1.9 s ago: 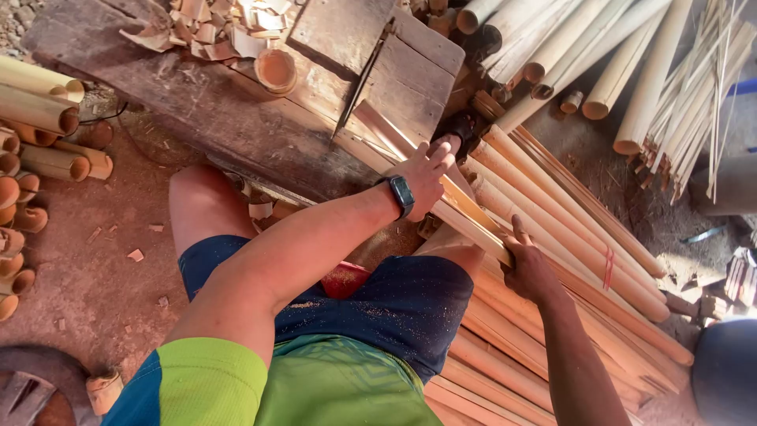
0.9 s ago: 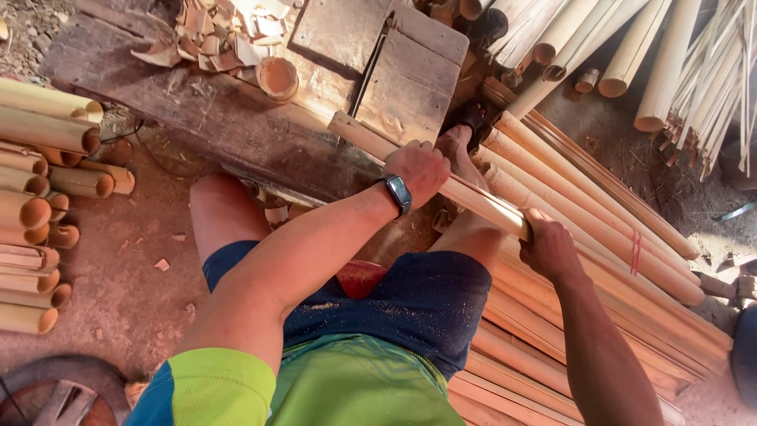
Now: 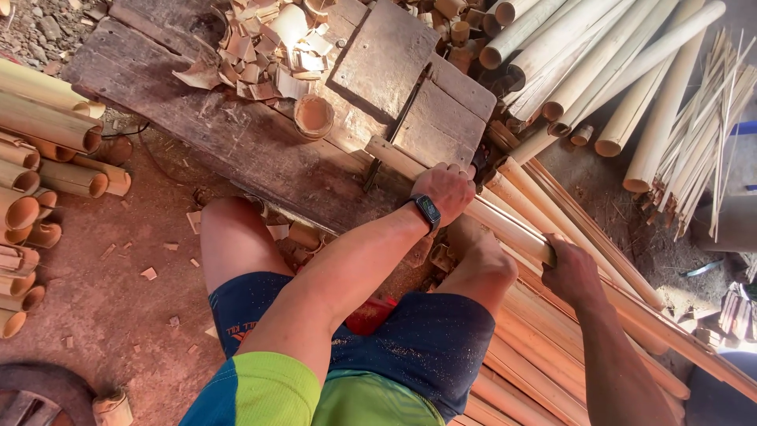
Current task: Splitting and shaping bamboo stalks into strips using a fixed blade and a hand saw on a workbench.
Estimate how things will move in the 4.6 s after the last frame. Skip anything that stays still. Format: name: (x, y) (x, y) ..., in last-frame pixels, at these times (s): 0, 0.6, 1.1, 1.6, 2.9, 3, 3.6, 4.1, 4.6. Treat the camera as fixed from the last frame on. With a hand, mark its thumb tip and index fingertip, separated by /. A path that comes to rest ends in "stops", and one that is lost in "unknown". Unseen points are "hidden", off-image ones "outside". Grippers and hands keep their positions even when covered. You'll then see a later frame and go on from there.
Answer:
split bamboo stalk: (546, 253) (549, 250) (550, 249) (551, 243) (551, 241) (551, 241) (547, 238) stops
left hand: (460, 192)/(457, 190) (464, 186)/(462, 180) (466, 183)/(464, 180) (466, 177)/(462, 176) (444, 216)/(431, 176) (444, 216)/(426, 171) (450, 211)/(429, 166) (450, 223)/(437, 177) (452, 221)/(449, 178)
right hand: (545, 264)/(544, 235) (547, 262)/(546, 232) (550, 260)/(549, 228) (549, 256)/(550, 226) (549, 250)/(548, 239) (550, 250)/(549, 239) (543, 241)/(547, 223) (542, 242)/(538, 227) (537, 242)/(533, 223)

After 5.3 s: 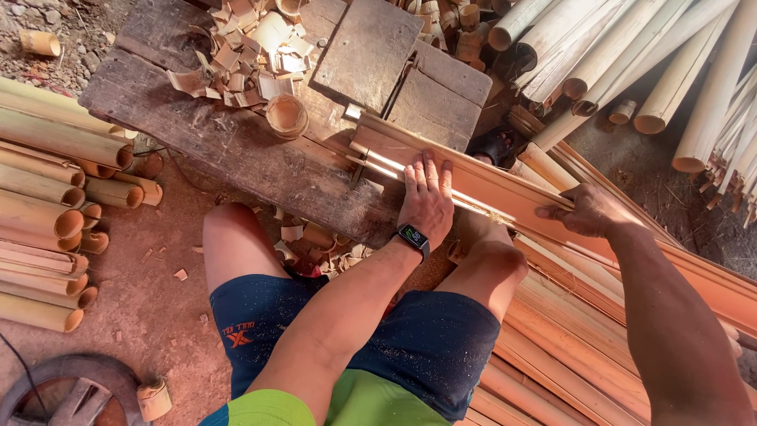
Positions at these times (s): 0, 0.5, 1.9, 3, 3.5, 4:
split bamboo stalk: (544, 215) (546, 214) (558, 236) (452, 309) (438, 331) (435, 334)
left hand: (445, 195)/(444, 159) (445, 189)/(444, 157) (443, 212)/(425, 186) (289, 222)/(299, 228) (332, 259)/(345, 257) (398, 394)/(444, 289)
right hand: (535, 216)/(561, 220) (536, 213)/(549, 205) (533, 229)/(546, 221) (457, 318)/(460, 305) (452, 345)/(445, 327) (432, 378)/(448, 356)

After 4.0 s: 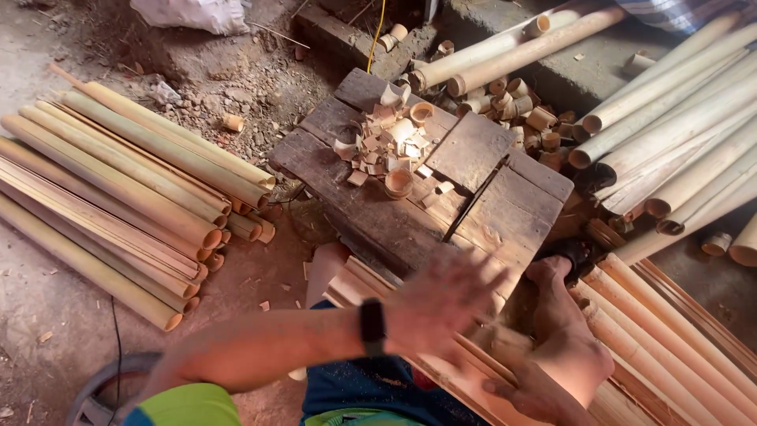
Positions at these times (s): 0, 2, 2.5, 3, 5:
split bamboo stalk: (491, 379) (255, 178) (116, 200) (242, 188) (242, 188)
left hand: (455, 376)/(503, 288) (286, 301)/(259, 308) (181, 250)/(162, 275) (168, 175)/(162, 188) unknown

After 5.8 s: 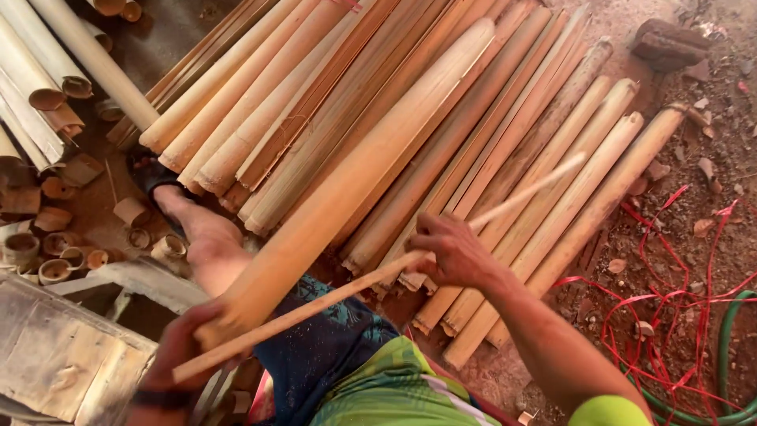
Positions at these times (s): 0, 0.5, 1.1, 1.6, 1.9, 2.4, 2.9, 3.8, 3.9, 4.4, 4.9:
thin bamboo stick: (390, 270) (337, 231) (361, 271) (379, 303) stops
thick bamboo stalk: (355, 189) (321, 253) (325, 255) (350, 222) (323, 179) (273, 139) (276, 127) (270, 127) (272, 125) (251, 122) (265, 124)
left hand: (220, 314)/(257, 323) outside/(150, 405) outside (267, 333)/(244, 304) (198, 358)/(157, 338) (165, 327)/(124, 325) (166, 328)/(138, 318) (159, 326)/(131, 309) (164, 322)/(131, 307) (155, 326)/(135, 315) (143, 309)/(120, 303)
right hand: (404, 267)/(411, 252) (327, 259)/(305, 226) (330, 273)/(312, 252) (370, 248)/(331, 201) (323, 229)/(276, 207) (256, 228)/(199, 207) (243, 232)/(200, 202) (243, 220)/(189, 195) (248, 219)/(202, 194) (219, 229)/(174, 197) (232, 209)/(195, 184)

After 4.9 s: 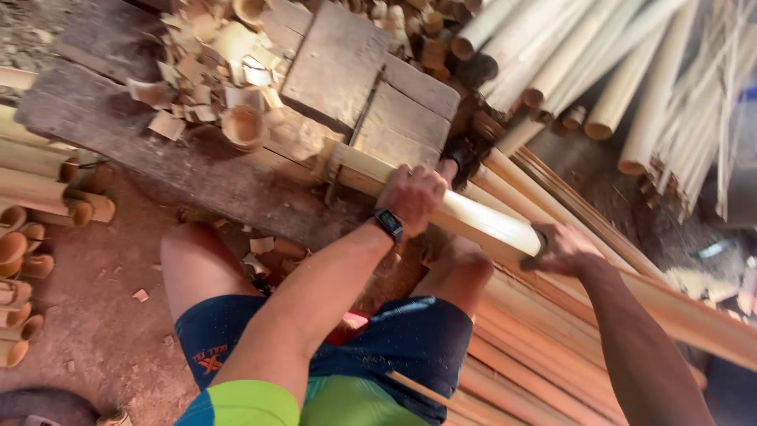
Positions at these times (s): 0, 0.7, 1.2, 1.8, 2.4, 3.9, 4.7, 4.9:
thick bamboo stalk: (535, 246) (527, 241) (526, 254) (533, 258) (505, 318) (533, 281) (513, 272) (508, 277)
left hand: (429, 196)/(437, 180) (420, 222)/(436, 186) (421, 231)/(424, 211) (424, 235)/(437, 201) (317, 310)/(322, 208) (469, 364)/(456, 339) (426, 316)/(424, 309) (432, 333)/(435, 325)
right hand: (524, 270)/(528, 230) (514, 263)/(518, 245) (528, 263)/(516, 263) (528, 244)/(519, 252) (499, 353)/(493, 306) (495, 293)/(504, 298) (531, 342)/(519, 333) (525, 349)/(523, 343)

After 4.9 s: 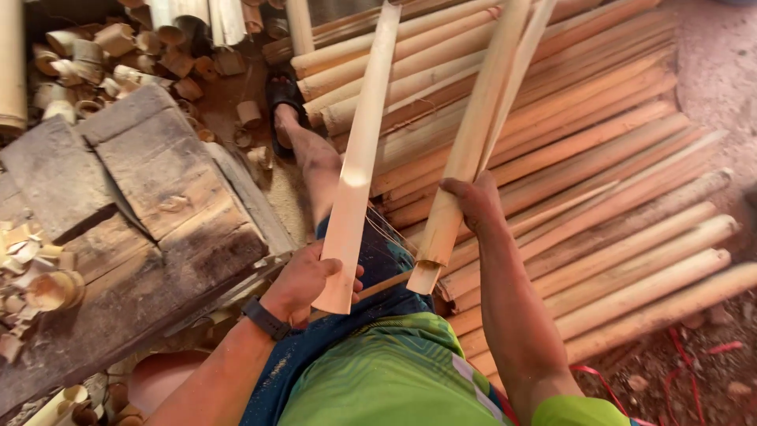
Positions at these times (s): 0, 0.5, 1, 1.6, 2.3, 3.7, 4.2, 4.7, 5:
thick bamboo stalk: (361, 154) (343, 150) (404, 133) (423, 150) (429, 151) (247, 97) (188, 162) (228, 85) (213, 241)
left hand: (337, 257)/(348, 246) (286, 263)/(305, 248) (393, 231)/(395, 216) (385, 232)/(390, 217) (392, 246)/(405, 246) (232, 232)/(225, 211) (222, 215)/(216, 205) (166, 257)/(22, 219) outside
right hand: (445, 178)/(453, 172) (535, 216)/(557, 201) (417, 192)/(444, 208) (424, 198)/(430, 204) (483, 223)/(487, 219) unknown

